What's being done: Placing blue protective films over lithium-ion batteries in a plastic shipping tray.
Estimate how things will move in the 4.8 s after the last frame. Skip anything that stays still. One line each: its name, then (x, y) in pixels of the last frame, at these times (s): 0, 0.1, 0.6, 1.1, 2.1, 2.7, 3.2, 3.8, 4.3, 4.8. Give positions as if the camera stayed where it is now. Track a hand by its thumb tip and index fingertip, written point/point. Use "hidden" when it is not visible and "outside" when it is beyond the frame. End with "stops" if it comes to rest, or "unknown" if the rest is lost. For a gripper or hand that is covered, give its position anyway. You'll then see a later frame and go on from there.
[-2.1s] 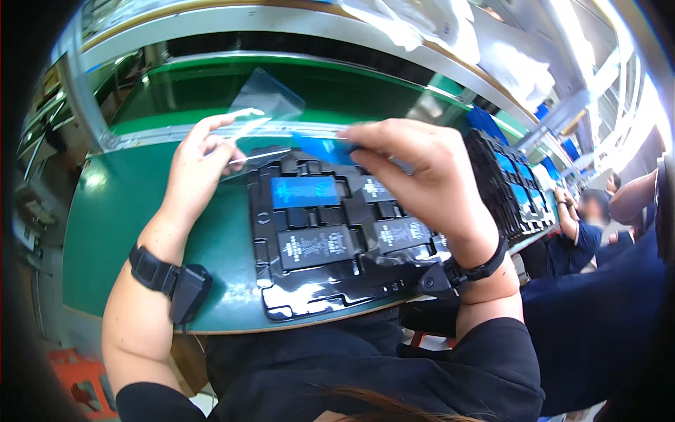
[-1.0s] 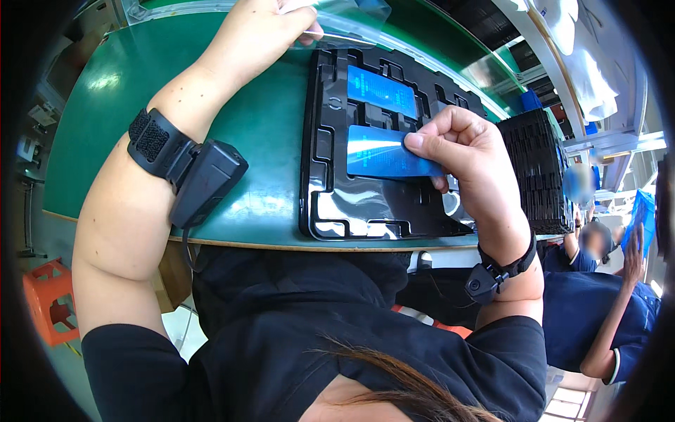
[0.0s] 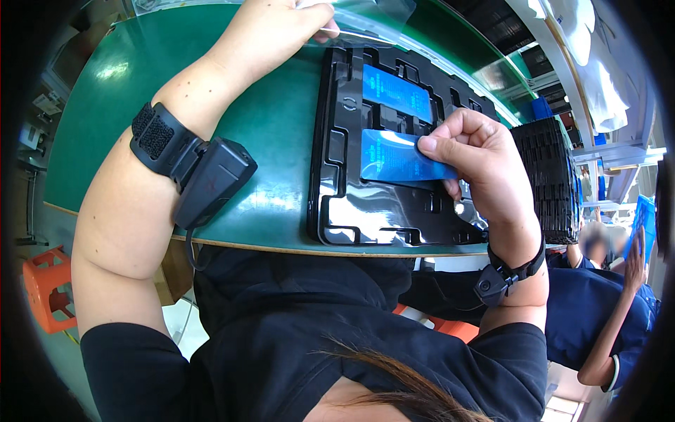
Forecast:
clear plastic backing sheet: (359, 23) (358, 23) (357, 23) (356, 23) (385, 57) (361, 44) outside (353, 66) (305, 6) (126, 263)
blue protective film: (406, 157) (406, 155) (405, 158) (394, 162) (389, 162) stops
blue protective film: hidden hidden hidden hidden hidden (465, 50) (464, 44) (462, 36) (476, 29) (475, 23)
right hand: (426, 140)/(436, 147) (427, 141)/(438, 147) (425, 142)/(434, 148) (435, 140)/(447, 127) (455, 49)/(489, 6) (507, 46)/(499, 36) (474, 42)/(465, 39) (467, 43)/(438, 38) (474, 35)/(460, 33) (489, 49)/(468, 50)

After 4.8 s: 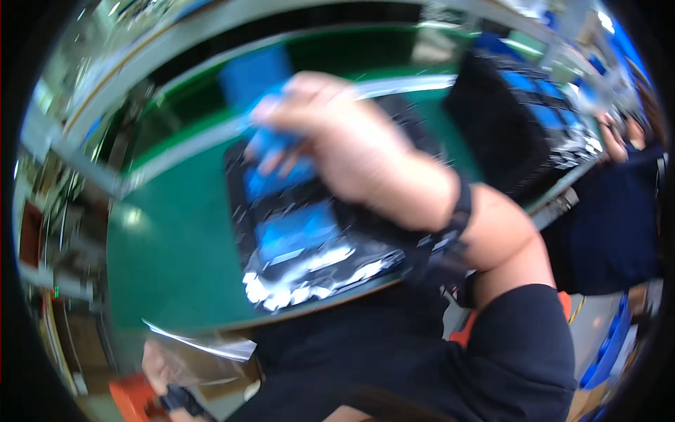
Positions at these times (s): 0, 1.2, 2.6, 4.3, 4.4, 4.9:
clear plastic backing sheet: (200, 353) (246, 336) hidden hidden hidden hidden
blue protective film: (262, 97) (344, 42) (282, 100) (295, 113) (305, 105) (288, 119)
left hand: (151, 342)/(155, 343) (256, 355)/(252, 358) (201, 248)/(191, 234) (185, 117)/(201, 118) (208, 99)/(224, 99) (242, 114)/(267, 116)
right hand: (283, 105)/(284, 114) (375, 50)/(349, 50) (279, 103)/(277, 123) (290, 107)/(295, 119) (296, 101)/(299, 113) (291, 124)/(295, 132)

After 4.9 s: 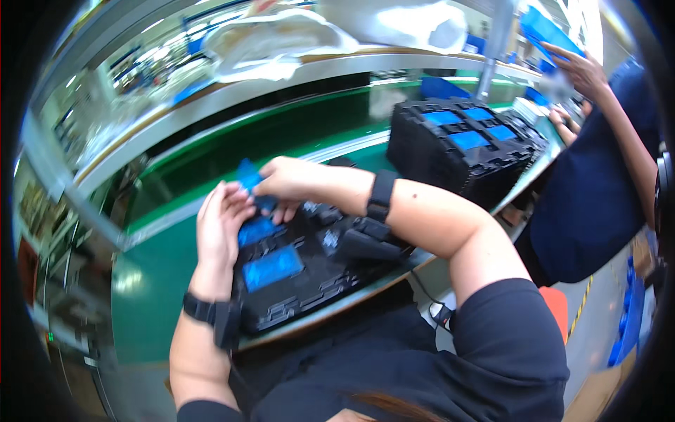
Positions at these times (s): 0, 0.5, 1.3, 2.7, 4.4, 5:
blue protective film: (253, 185) (223, 201) (244, 192) (332, 188) (328, 196) (326, 200)
left hand: (218, 183)/(237, 184) (205, 183)/(238, 183) (230, 195)/(234, 189) unknown
right hand: (256, 189)/(260, 195) (256, 215)/(244, 193) (252, 179)/(255, 172) (329, 175)/(335, 170) (326, 186)/(333, 183) (336, 186)/(331, 175)

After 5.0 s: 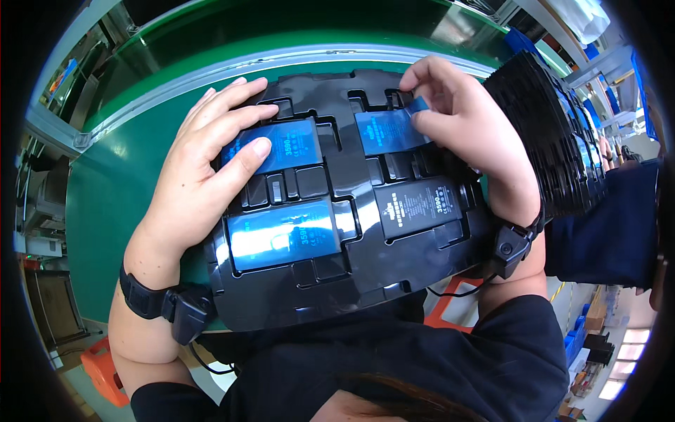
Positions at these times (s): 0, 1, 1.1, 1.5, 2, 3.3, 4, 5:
long sheet of blue films: hidden hidden hidden hidden outside outside (200, 10) (236, 92)
left hand: (261, 146)/(272, 112) (281, 149)/(286, 115) (279, 146)/(285, 112) (289, 143)/(291, 110) (287, 142)/(291, 110) unknown
right hand: (417, 116)/(411, 95) (411, 139)/(410, 123) (383, 117)/(376, 90) unknown

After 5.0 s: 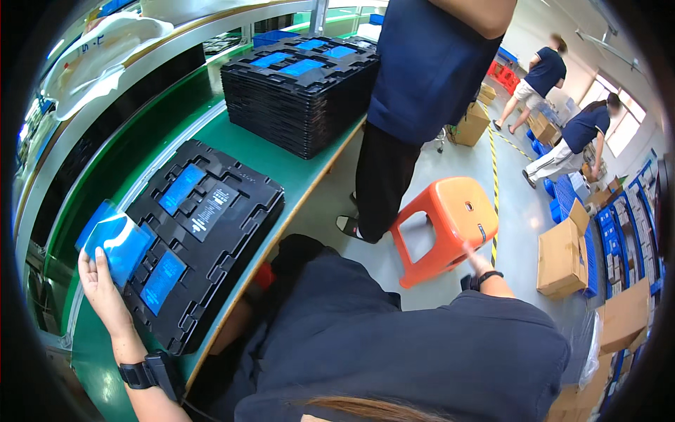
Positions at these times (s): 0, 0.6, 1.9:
right hand: (470, 253)/(482, 242) (501, 207)/(524, 199) (236, 170)/(270, 153)

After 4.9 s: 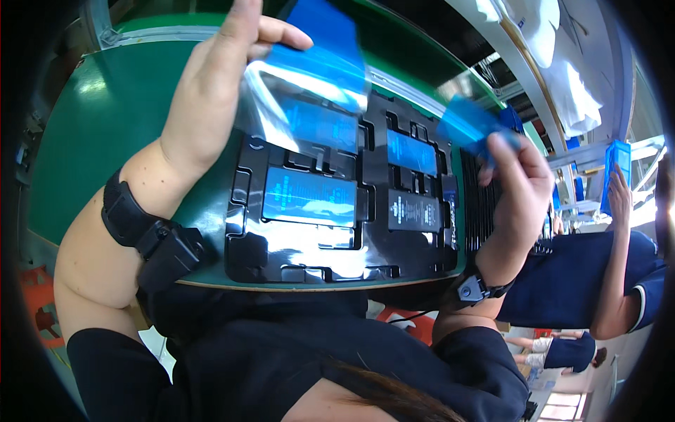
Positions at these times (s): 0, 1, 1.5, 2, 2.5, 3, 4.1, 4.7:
long sheet of blue films: (311, 69) (316, 90) (319, 91) (318, 92) (319, 92) (327, 91) (320, 93) (321, 91)
blue protective film: (475, 127) (418, 210) (420, 209) (418, 210) (415, 210) (382, 235) (419, 209) (417, 209)
left hand: outside/(305, 44) (275, 19)/(310, 52) (278, 20)/(313, 53) (277, 23)/(311, 53) (279, 24)/(312, 54) (295, 28)/(319, 56) (289, 31)/(314, 58) (283, 28)/(310, 54)
right hand: (499, 140)/(495, 139) (434, 205)/(437, 212) (437, 204)/(440, 212) (434, 205)/(437, 213) (420, 209)/(435, 214) (399, 270)/(404, 265) (435, 203)/(438, 214) (431, 203)/(435, 214)

